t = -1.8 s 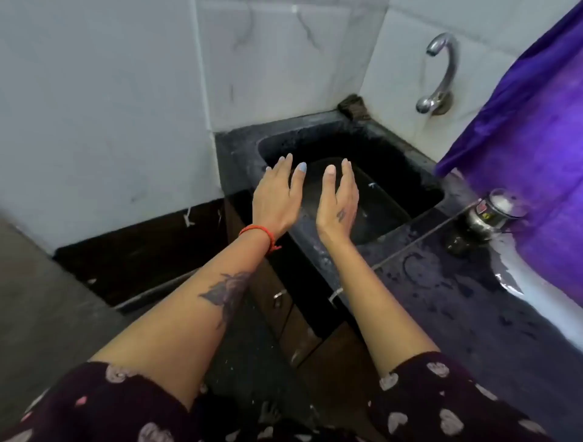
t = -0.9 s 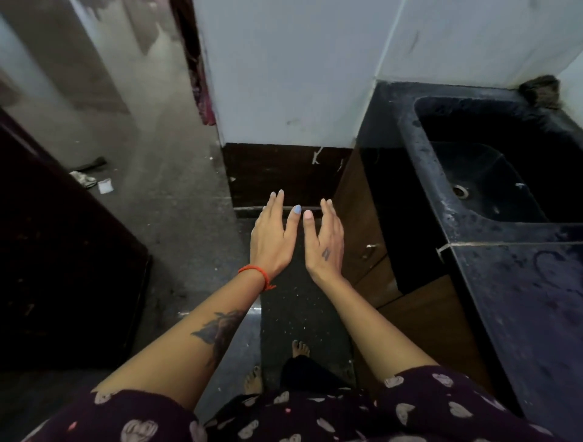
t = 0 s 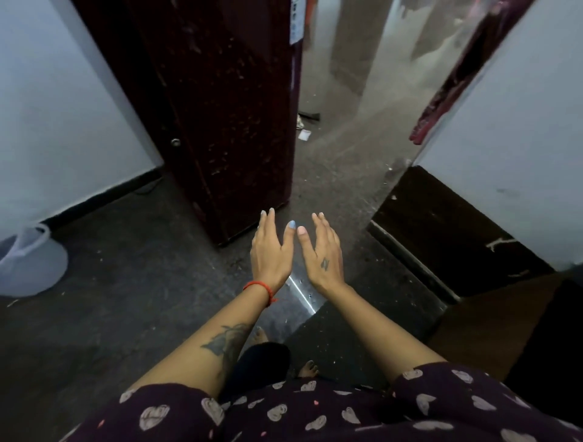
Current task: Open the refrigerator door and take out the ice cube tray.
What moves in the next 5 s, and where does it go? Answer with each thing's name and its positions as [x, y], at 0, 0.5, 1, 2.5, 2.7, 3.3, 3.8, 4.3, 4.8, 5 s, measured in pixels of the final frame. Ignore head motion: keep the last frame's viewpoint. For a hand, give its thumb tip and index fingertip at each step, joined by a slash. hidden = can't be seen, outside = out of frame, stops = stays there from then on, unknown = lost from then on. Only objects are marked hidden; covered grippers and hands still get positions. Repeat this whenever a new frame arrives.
maroon refrigerator door: [223, 91] [223, 91] [223, 91] outside [210, 12] [258, 40] [295, 62] [313, 87] [328, 95] [334, 96]
left hand: [292, 221]/[271, 205] [219, 174]/[195, 166] [164, 124]/[134, 125] [148, 75]/[134, 80] [164, 78]/[140, 91] [232, 105]/[199, 122] [303, 126]/[271, 142] [347, 134]/[312, 131] [410, 114]/[389, 135] [434, 108]/[413, 126]
right hand: [300, 227]/[314, 211] [230, 178]/[244, 164] [173, 121]/[194, 106] [158, 85]/[170, 92] [177, 89]/[186, 98] [254, 110]/[245, 114] [320, 131]/[319, 112] [361, 178]/[361, 146] [409, 153]/[408, 126] [433, 144]/[438, 114]

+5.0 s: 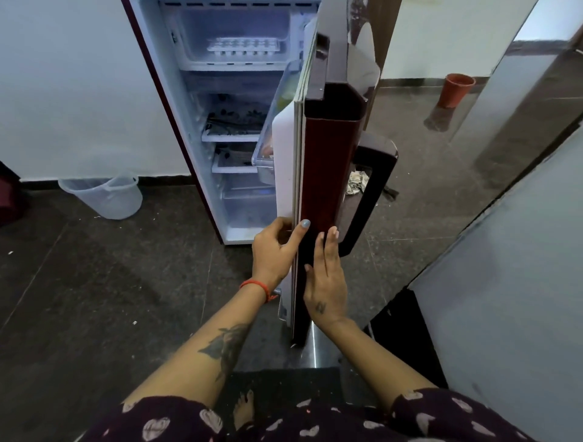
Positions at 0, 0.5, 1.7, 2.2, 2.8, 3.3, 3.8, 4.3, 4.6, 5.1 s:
maroon refrigerator door: [314, 173] [346, 172] [385, 170] stops
left hand: [309, 221]/[300, 230] [387, 224]/[364, 223] [311, 222]/[297, 215] [241, 192]/[231, 185] [222, 142]/[216, 140] [229, 109]/[221, 107] [228, 69]/[214, 66] [218, 48]/[208, 39] [217, 44]/[208, 42] [215, 46]/[210, 48]
right hand: [308, 259]/[325, 231] [375, 258]/[402, 231] [321, 248]/[326, 223] [245, 205]/[262, 189] [225, 149]/[245, 141] [236, 116]/[253, 111] [238, 74]/[259, 72] [260, 45]/[274, 41] [271, 44]/[284, 42] [270, 47]/[276, 50]

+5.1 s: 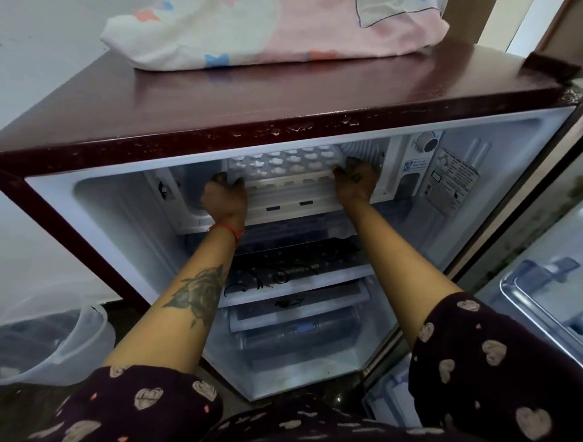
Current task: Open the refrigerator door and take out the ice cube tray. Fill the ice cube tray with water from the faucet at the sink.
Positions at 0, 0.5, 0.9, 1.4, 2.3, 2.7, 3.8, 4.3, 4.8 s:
white ice cube tray: [284, 164] [290, 173] [301, 234] [320, 351] outside outside hidden hidden hidden
left hand: [238, 178]/[228, 177] [236, 199]/[219, 192] [240, 274]/[215, 258] [232, 431]/[211, 394] outside outside unknown
right hand: [338, 165]/[343, 164] [353, 175]/[360, 170] [377, 239]/[381, 230] [423, 368]/[423, 377] outside unknown

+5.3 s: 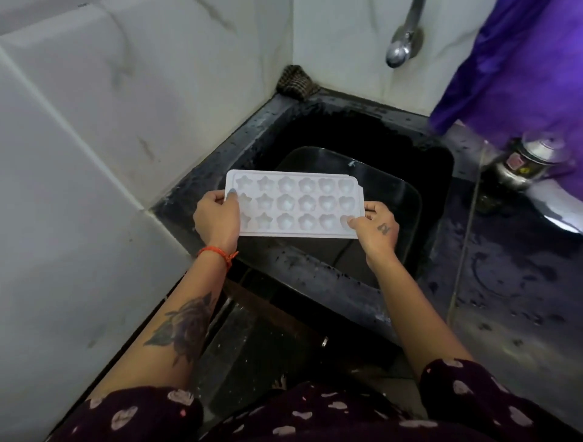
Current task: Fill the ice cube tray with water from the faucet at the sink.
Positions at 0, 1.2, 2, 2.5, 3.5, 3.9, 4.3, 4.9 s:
white ice cube tray: [294, 204] [361, 136] [349, 118] [355, 117] [357, 116] [352, 120] [355, 123] [371, 129]
left hand: [227, 189]/[226, 191] [308, 118]/[309, 117] [299, 100]/[301, 103] [306, 99]/[307, 100] [308, 99]/[309, 100] [303, 103]/[304, 105] [306, 105]/[309, 105] [324, 108]/[327, 108]
right hand: [346, 216]/[357, 205] [406, 154]/[417, 148] [383, 63]/[405, 36] [392, 63]/[393, 43] stops

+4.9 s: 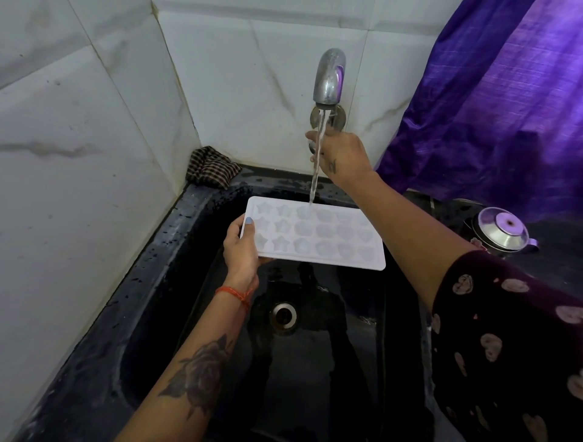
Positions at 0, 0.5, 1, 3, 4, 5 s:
white ice cube tray: [312, 232] [331, 238] [347, 234] [289, 233] [338, 239] [328, 245]
left hand: [249, 219]/[253, 215] [270, 219]/[274, 216] [287, 217]/[291, 214] [228, 230]/[229, 225] [280, 227]/[284, 222] [268, 233]/[271, 229]
right hand: [319, 151]/[313, 133] [319, 152]/[314, 137] [319, 152]/[313, 136] [318, 153]/[314, 134] [318, 153]/[312, 137] [322, 163]/[316, 130]

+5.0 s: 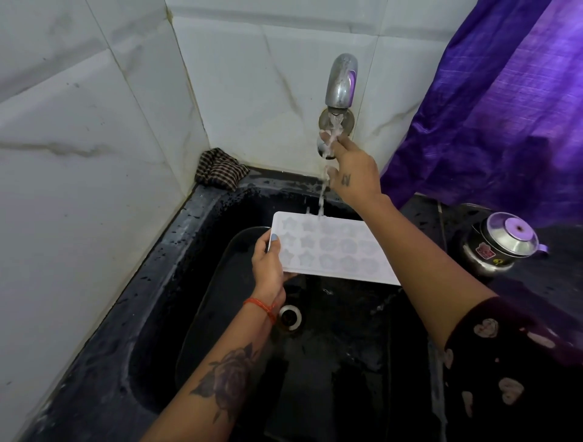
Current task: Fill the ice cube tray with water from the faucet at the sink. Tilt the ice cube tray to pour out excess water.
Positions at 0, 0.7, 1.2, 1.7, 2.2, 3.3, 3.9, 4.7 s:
white ice cube tray: [335, 247] [313, 268] [303, 286] [299, 293] [301, 294] [306, 293] [310, 299] [311, 298]
left hand: [275, 235]/[279, 230] [247, 259]/[251, 253] [233, 279]/[238, 272] [226, 285]/[229, 275] [226, 284]/[230, 275] [232, 278]/[237, 273] [236, 278]/[247, 281] [234, 277]/[247, 282]
right hand: [331, 166]/[325, 133] [362, 252]/[360, 235] [346, 272]/[349, 264] [354, 271]/[349, 292] [360, 273]/[351, 273] [360, 276]/[350, 274] [348, 282]/[336, 273] [355, 271]/[341, 272]

